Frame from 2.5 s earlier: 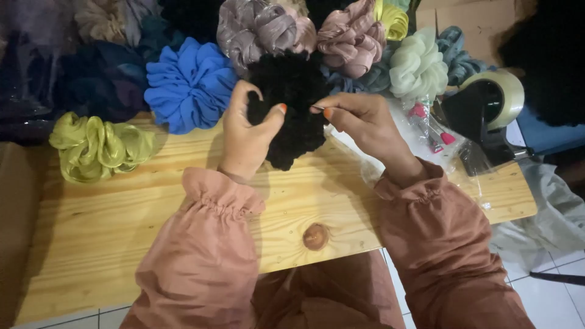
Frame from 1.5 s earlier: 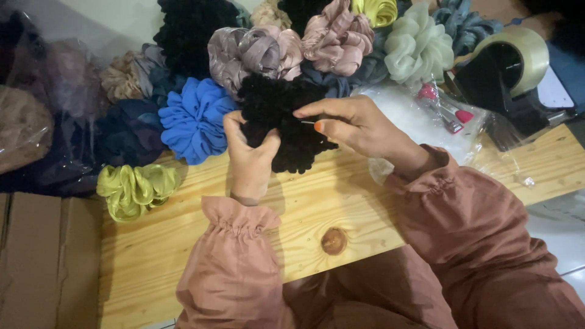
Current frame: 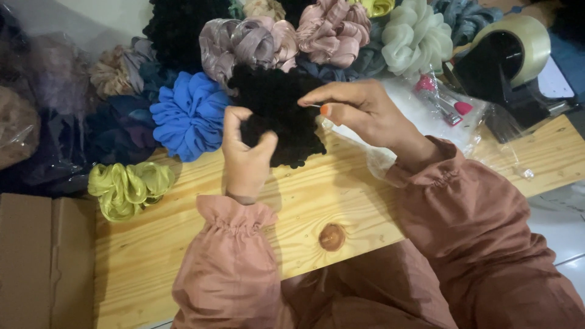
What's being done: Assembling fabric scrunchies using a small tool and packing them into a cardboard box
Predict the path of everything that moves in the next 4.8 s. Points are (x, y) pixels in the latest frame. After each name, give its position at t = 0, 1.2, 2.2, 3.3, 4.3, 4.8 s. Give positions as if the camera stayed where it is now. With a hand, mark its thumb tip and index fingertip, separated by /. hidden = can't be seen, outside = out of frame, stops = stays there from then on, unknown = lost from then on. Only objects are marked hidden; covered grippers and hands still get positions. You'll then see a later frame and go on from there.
black ruffled scrunchie: (278, 113) (290, 123) (278, 119) (289, 125) (280, 123) (298, 121)
small metal thread snips: (319, 106) (308, 114) (305, 118) (316, 103) (319, 98) (313, 109)
left hand: (267, 132)/(253, 119) (291, 127)/(276, 142) (260, 128)/(246, 100) (275, 130)/(258, 94) (252, 124)/(239, 92) (274, 120)/(257, 103)
right hand: (322, 104)/(303, 100) (314, 112)/(297, 112) (316, 117)/(297, 104) (322, 106)/(305, 100) (325, 99)/(307, 98) (320, 110)/(304, 103)

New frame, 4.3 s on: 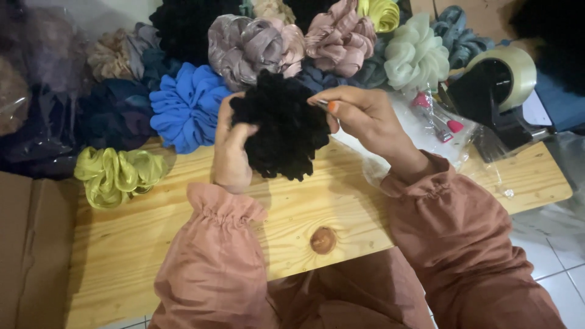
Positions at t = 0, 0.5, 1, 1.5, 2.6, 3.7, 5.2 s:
black ruffled scrunchie: (281, 124) (300, 123) (301, 119) (298, 119) (299, 132) (297, 131) (284, 132)
small metal thread snips: (324, 102) (318, 112) (319, 124) (324, 107) (321, 108) (324, 110) (324, 104)
left hand: (254, 122)/(243, 90) (277, 120)/(260, 102) (305, 152)/(287, 130) (293, 145)/(288, 124) (294, 148)/(292, 114) (286, 140)/(292, 133) (255, 112)/(242, 93)
right hand: (330, 104)/(312, 101) (324, 115)/(309, 106) (316, 124)/(303, 120) (331, 110)/(311, 97) (331, 110)/(310, 106) (335, 113)/(317, 110) (334, 108)/(314, 108)

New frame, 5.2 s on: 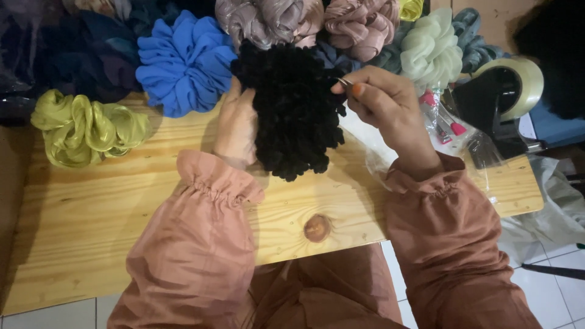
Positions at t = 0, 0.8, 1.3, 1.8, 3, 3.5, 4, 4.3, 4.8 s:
black ruffled scrunchie: (292, 110) (298, 113) (304, 106) (310, 102) (308, 102) (308, 103) stops
small metal thread snips: (346, 84) (336, 97) (336, 93) (341, 85) (342, 94) (341, 110) (334, 113) (336, 110) (333, 108)
left hand: (266, 81)/(251, 58) (303, 100)/(283, 77) (313, 105)/(288, 64) (320, 110)/(297, 73) (312, 126)/(286, 65) (309, 119)/(283, 66) (314, 123)/(290, 72) (311, 112)/(287, 69) (317, 142)/(287, 66)
right hand: (357, 90)/(334, 87) (340, 96)/(322, 94) (345, 98)/(330, 86) (350, 89)/(332, 85) (347, 98)/(330, 94) (338, 108)/(326, 101) (332, 115)/(321, 107) (339, 110)/(325, 105) (337, 108)/(324, 109)

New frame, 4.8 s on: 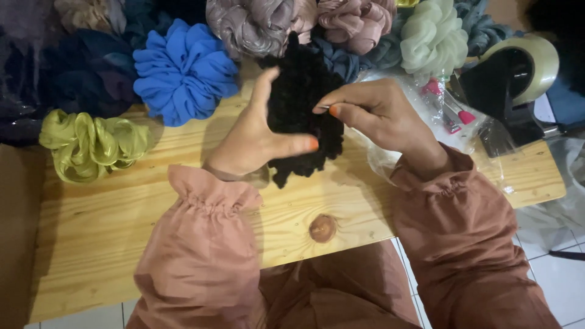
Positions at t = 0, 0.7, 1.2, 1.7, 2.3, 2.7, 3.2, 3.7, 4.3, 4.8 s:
black ruffled scrunchie: (302, 108) (301, 109) (301, 103) (301, 100) (295, 99) (292, 97) (283, 95) (277, 105) (267, 109) (287, 109)
small metal thread snips: (327, 107) (322, 119) (330, 128) (326, 115) (322, 116) (319, 140) (315, 139) (349, 69) (302, 127) (307, 71)
left hand: (314, 142)/(280, 67) (300, 102)/(277, 68) (304, 112)/(273, 64) (305, 130)/(279, 65) (294, 122)/(275, 57) (294, 95)/(265, 62) (252, 78)/(242, 56) (240, 56)/(252, 47) (238, 73)/(258, 40) (281, 131)/(269, 81)
right hand: (331, 107)/(319, 108) (329, 117)/(310, 112) (329, 127)/(316, 128) (329, 115)/(315, 115) (326, 118)/(317, 117) (321, 144)/(304, 139) (318, 139)/(305, 138) (356, 71)/(338, 64) (306, 127)/(296, 130) (319, 72)/(296, 66)

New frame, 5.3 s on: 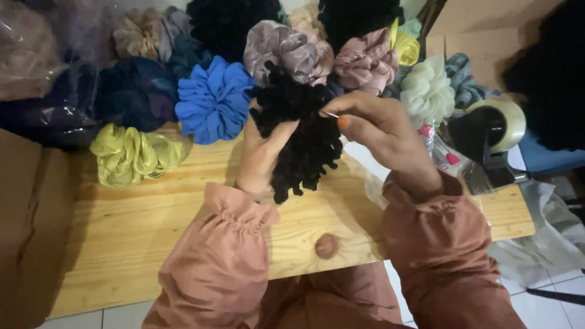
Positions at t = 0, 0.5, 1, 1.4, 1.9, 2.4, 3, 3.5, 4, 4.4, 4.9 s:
black ruffled scrunchie: (297, 131) (298, 128) (299, 129) (296, 128) (297, 123) (296, 123) (291, 122) (288, 115) (297, 125) (293, 120) (298, 119)
small metal thread snips: (334, 115) (315, 134) (320, 142) (325, 138) (323, 128) (318, 132) (317, 139) (321, 139) (327, 127) (321, 142) (321, 127)
left hand: (295, 117)/(279, 95) (299, 118)/(283, 98) (289, 116)/(278, 98) (280, 121)/(271, 103) (306, 135)/(289, 98) (305, 130)/(285, 101) (299, 120)/(276, 93) (274, 114)/(265, 101) (308, 121)/(279, 88) (317, 133)/(268, 86) (320, 138)/(279, 78)
right hand: (340, 116)/(320, 108) (324, 136)/(311, 128) (322, 144)/(308, 136) (326, 140)/(314, 135) (330, 129)/(312, 120) (324, 133)/(310, 129) (321, 140)/(306, 134) (326, 139)/(309, 135) (333, 128)/(317, 121) (326, 143)/(308, 132) (327, 129)/(316, 128)

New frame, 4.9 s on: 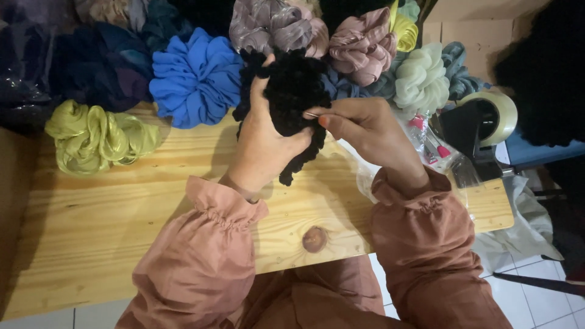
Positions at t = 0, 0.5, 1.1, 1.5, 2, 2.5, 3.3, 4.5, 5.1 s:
black ruffled scrunchie: (290, 105) (294, 113) (290, 116) (291, 116) (288, 114) (287, 112) (293, 107) (300, 110) (301, 119)
small metal thread snips: (314, 115) (317, 116) (318, 125) (311, 131) (307, 138) (306, 133) (314, 115) (317, 115) (320, 115)
left hand: (313, 128)/(269, 57) (299, 121)/(270, 69) (294, 109)/(263, 72) (290, 106)/(261, 72) (290, 101)/(257, 72) (285, 101)/(257, 72) (299, 125)/(259, 59) (301, 131)/(273, 53) (291, 139)/(303, 89)
right hand: (321, 118)/(308, 116) (322, 118)/(305, 105) (322, 127)/(305, 113) (315, 133)/(299, 125) (313, 140)/(296, 130) (311, 135)/(295, 128) (320, 119)/(306, 113) (323, 118)/(308, 113) (324, 115)/(307, 113)

